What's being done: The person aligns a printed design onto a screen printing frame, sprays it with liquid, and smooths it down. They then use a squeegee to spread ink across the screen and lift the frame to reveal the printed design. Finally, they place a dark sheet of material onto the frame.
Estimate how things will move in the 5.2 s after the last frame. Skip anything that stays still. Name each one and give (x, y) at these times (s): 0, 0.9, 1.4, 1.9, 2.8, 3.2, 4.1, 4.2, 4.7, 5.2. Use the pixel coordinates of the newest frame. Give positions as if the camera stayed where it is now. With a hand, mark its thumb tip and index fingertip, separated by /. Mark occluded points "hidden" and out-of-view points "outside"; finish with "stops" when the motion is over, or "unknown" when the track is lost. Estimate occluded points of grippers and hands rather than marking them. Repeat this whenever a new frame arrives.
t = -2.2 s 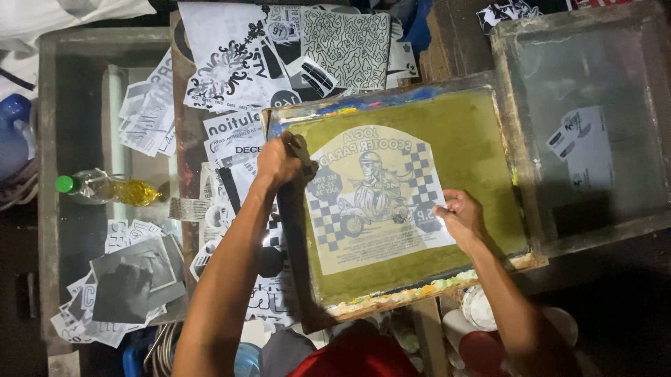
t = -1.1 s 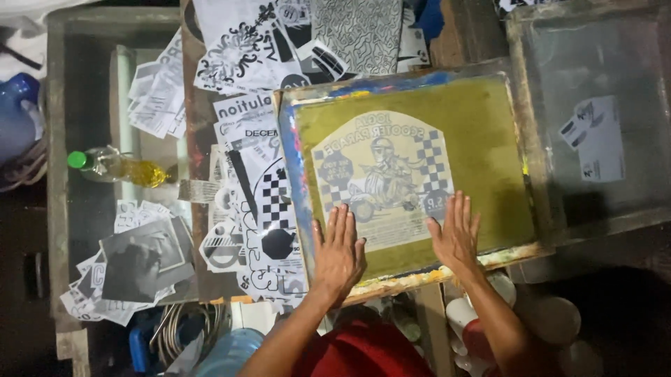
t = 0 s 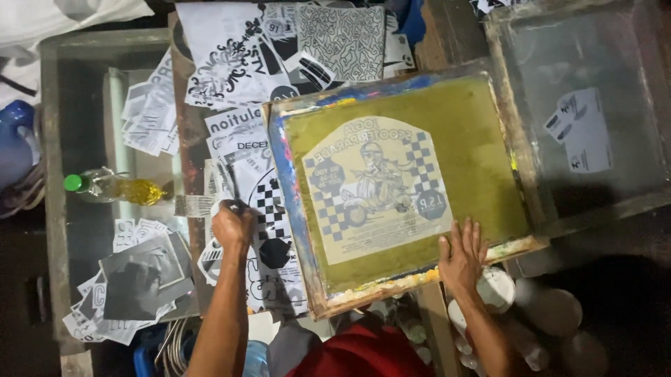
long black scraper strip: (231, 186) (390, 159) (355, 145) (303, 172) (400, 148) (398, 148) (468, 151) (413, 187) (339, 226) (362, 200)
left hand: (245, 213)/(236, 209) (322, 237)/(319, 218) (321, 239)/(318, 217) (312, 238)/(309, 216) (322, 222)/(318, 199) (323, 221)/(319, 198) (326, 222)/(320, 197) (339, 219)/(329, 196) (340, 205)/(330, 190) (329, 230)/(325, 206)
right hand: (443, 239)/(455, 223) (392, 169)/(393, 169) (364, 157)/(361, 151) (315, 190)/(315, 180) (403, 167)/(402, 154) (415, 170)/(410, 163) (462, 177)/(466, 179) (407, 215)/(406, 216) (336, 277)/(338, 263) (367, 256)/(372, 236)

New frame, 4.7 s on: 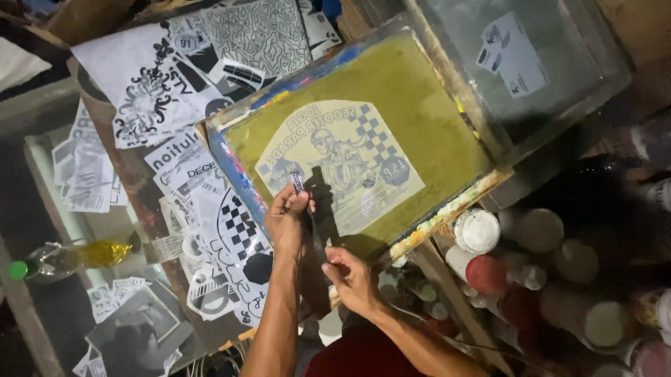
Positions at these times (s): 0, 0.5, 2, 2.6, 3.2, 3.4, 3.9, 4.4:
long black scraper strip: (310, 220) (327, 187) (388, 168) (307, 223) (322, 218) (324, 211) (396, 115) (295, 224)
left hand: (306, 199)/(293, 187) (305, 226)/(294, 204) (298, 224)/(290, 201) (270, 235)/(260, 211) (288, 253)/(273, 231) (301, 250)/(286, 230) (302, 249)/(286, 227) (298, 249)/(281, 228)
right hand: (325, 269)/(325, 255) (352, 238)/(351, 218) (405, 211)/(404, 203) (327, 267)/(324, 253) (348, 255)/(345, 250) (347, 256)/(347, 256) (417, 150)/(415, 147) (327, 255)/(324, 246)

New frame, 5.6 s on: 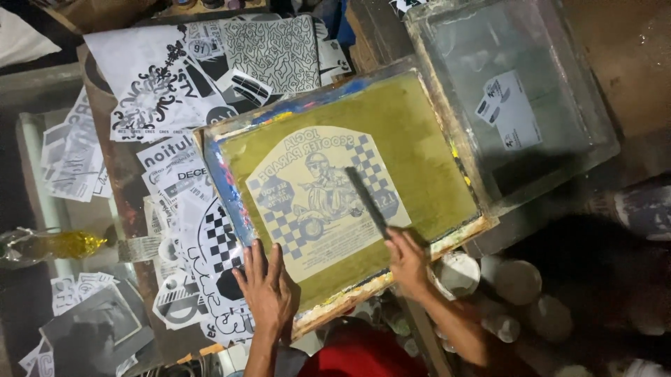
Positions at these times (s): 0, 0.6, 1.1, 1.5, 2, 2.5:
long black scraper strip: (368, 203) (343, 226) (339, 221) (260, 251) (142, 197) (142, 197)
left hand: (280, 271)/(277, 244) (279, 270)/(275, 243) (255, 283)/(244, 260) outside/(144, 372) outside (274, 324)/(270, 320)
right hand: (394, 241)/(391, 230) (396, 179)/(417, 157) (355, 248)/(365, 235) (280, 290)/(283, 284) (184, 261)/(195, 235) (406, 294)/(408, 269)

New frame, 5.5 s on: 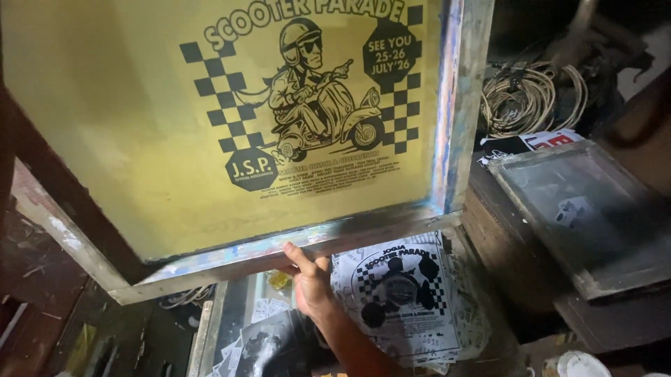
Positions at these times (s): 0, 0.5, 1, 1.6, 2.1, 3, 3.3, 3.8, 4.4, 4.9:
wooden screen printing frame with yellow-green mesh: (241, 115) (281, 103) (257, 103) (374, 244) (381, 261) (397, 262) (402, 247) (391, 249) (390, 240) (390, 240)
translucent scooter parade design print: (304, 94) (338, 47) (291, 60) (374, 207) (375, 224) (390, 226) (399, 219) (388, 219) stops
dark rectangular sheet: (267, 346) (267, 346) (267, 346) (267, 346) (267, 346) (267, 346) (267, 346) outside outside outside
right hand: (286, 248)/(301, 269) (353, 196)/(366, 208) (331, 177)/(334, 146) (500, 248)/(498, 254) (485, 251)/(486, 260) (479, 266)/(482, 271) (483, 276)/(495, 282) (264, 375)/(274, 353) outside/(229, 370) (160, 337)/(171, 310)

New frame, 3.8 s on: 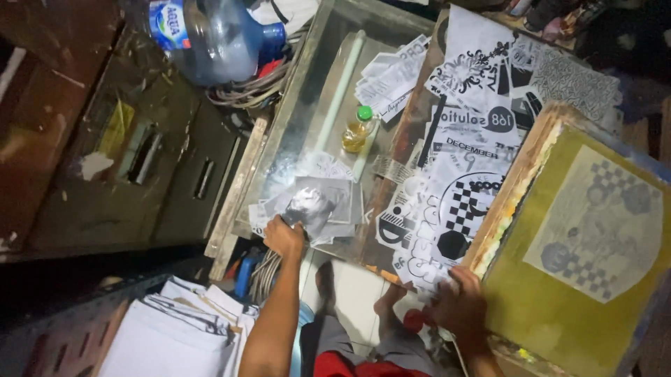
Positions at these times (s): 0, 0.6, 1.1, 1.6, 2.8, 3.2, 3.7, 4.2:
dark rectangular sheet: (306, 206) (323, 199) (461, 218) (610, 305) (647, 307) (649, 306) (645, 304) (640, 303)
left hand: (298, 223)/(278, 217) (295, 223)/(288, 216) (336, 206)/(327, 191) (503, 263)/(499, 254) (545, 285)/(543, 285) (552, 284)/(551, 285) (547, 286)/(545, 286) (542, 287)/(540, 288)
right hand: (441, 283)/(451, 273) (408, 270)/(413, 262) (420, 221)/(428, 204) (569, 312)/(569, 312) (579, 316)/(580, 319) stops

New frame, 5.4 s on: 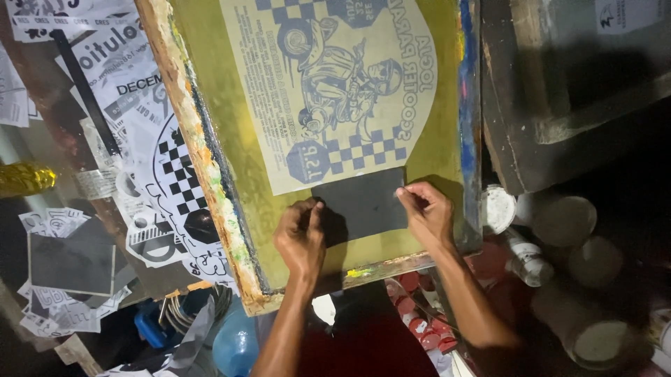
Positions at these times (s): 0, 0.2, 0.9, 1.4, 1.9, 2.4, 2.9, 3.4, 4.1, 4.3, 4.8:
wooden screen printing frame with yellow-green mesh: (327, 113) (327, 113) (327, 113) (320, 125) (326, 91) (329, 96) stops
translucent scooter parade design print: (329, 82) (329, 82) (329, 82) (325, 82) (331, 47) stops
dark rectangular sheet: (360, 204) (359, 204) (359, 204) (356, 211) (346, 184) (343, 181) (340, 184) (342, 183) (332, 186) stops
dark sheet with pale border: (71, 263) (71, 263) (71, 263) (71, 263) (71, 263) (71, 263) (71, 263) (71, 263) (85, 260) (88, 253) (84, 262)
left hand: (320, 203)/(317, 207) (320, 204)/(318, 206) (320, 204)/(318, 204) (222, 235)/(229, 242) (205, 189)/(199, 197) (310, 184)/(298, 167) (312, 184)/(298, 167) (296, 193)/(280, 172) (66, 279)/(28, 276) (67, 276)/(28, 268) (49, 288)/(38, 274)
right hand: (398, 192)/(402, 191) (395, 191)/(399, 190) (394, 191)/(401, 189) (498, 184)/(489, 198) (478, 181)/(469, 204) (400, 177)/(406, 177) (376, 175)/(385, 174) (361, 184)/(371, 173) (184, 274)/(212, 274) (134, 296)/(133, 282) (96, 297)/(99, 284)

